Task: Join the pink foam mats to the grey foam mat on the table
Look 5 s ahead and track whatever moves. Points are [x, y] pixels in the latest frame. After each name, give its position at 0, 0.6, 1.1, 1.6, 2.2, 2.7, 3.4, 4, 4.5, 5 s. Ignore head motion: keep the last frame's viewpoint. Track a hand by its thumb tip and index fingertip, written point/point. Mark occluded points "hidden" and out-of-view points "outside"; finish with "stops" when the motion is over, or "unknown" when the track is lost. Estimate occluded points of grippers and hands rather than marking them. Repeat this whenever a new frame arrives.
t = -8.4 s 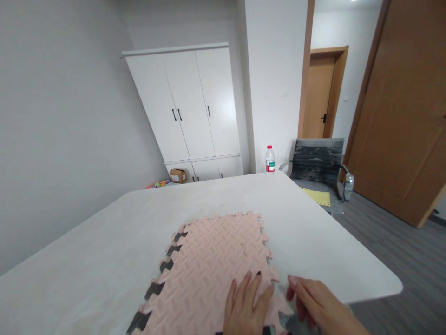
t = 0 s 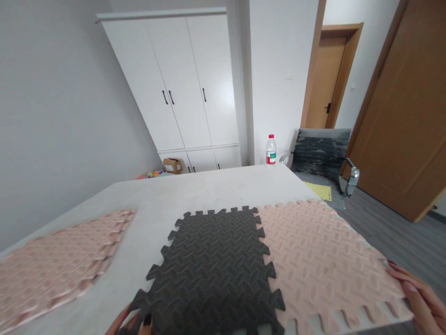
pink foam mat: hidden hidden [323, 262] [313, 260] [314, 259] [317, 259] [317, 258] [317, 254] stops
pink foam mat: [56, 263] [56, 263] [56, 263] [56, 263] [56, 263] [56, 263] [56, 263] [88, 223] [116, 189] [277, 189]

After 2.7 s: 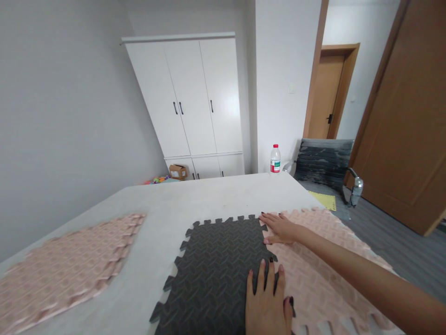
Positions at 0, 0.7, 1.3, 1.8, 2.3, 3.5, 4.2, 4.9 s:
pink foam mat: [68, 264] [68, 264] [105, 225] [136, 193] [284, 196] stops
left hand: [294, 297]/[285, 267] [230, 286]/[236, 258] unknown
right hand: [265, 244]/[260, 216] [266, 250]/[258, 218] [262, 244]/[258, 220] [275, 200]/[264, 207] [317, 194]/[316, 197] [317, 203]/[319, 206] [315, 204]/[319, 206] [297, 216]/[290, 213]

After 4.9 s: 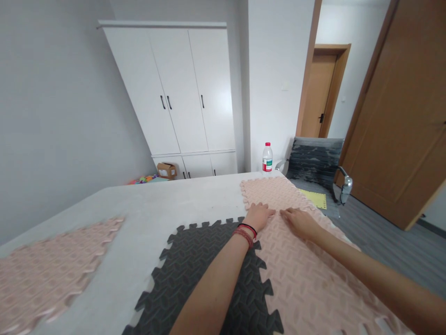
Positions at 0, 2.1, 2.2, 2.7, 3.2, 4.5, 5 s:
pink foam mat: [47, 270] [47, 270] [47, 270] [27, 283] hidden [218, 202] [218, 202]
left hand: [271, 219]/[273, 213] [271, 237]/[267, 225] [256, 244]/[255, 228] [76, 295]/[61, 304] unknown
right hand: [288, 219]/[281, 215] [296, 219]/[296, 215] [298, 217]/[298, 213] [310, 214]/[307, 208] [306, 209]/[304, 209] [241, 210]/[243, 202] [239, 211]/[241, 203]

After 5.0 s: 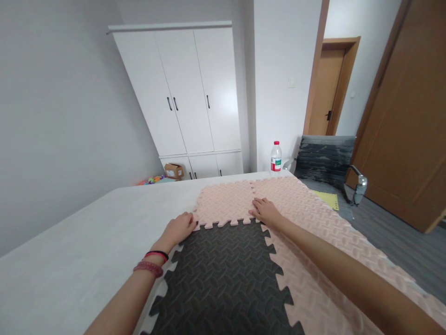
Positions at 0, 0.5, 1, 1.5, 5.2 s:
left hand: [197, 221]/[192, 223] [198, 224]/[196, 222] [209, 224]/[199, 220] [222, 220]/[202, 221] unknown
right hand: [250, 211]/[252, 203] [250, 213]/[252, 203] [249, 217]/[252, 204] [243, 222]/[252, 204] [247, 183]/[248, 182]

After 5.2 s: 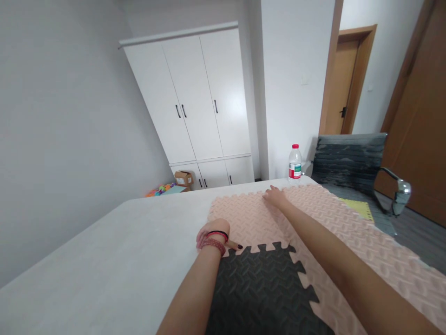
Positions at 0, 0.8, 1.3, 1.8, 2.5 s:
pink foam mat: [380, 270] [380, 270] [368, 268] [379, 282] [393, 300]
grey foam mat: [256, 293] [256, 293] [252, 304] [252, 323] [255, 321]
right hand: [266, 196]/[266, 194] [294, 260]/[283, 246] [297, 276]/[284, 259] [294, 281]/[285, 256] [308, 293]/[296, 252]

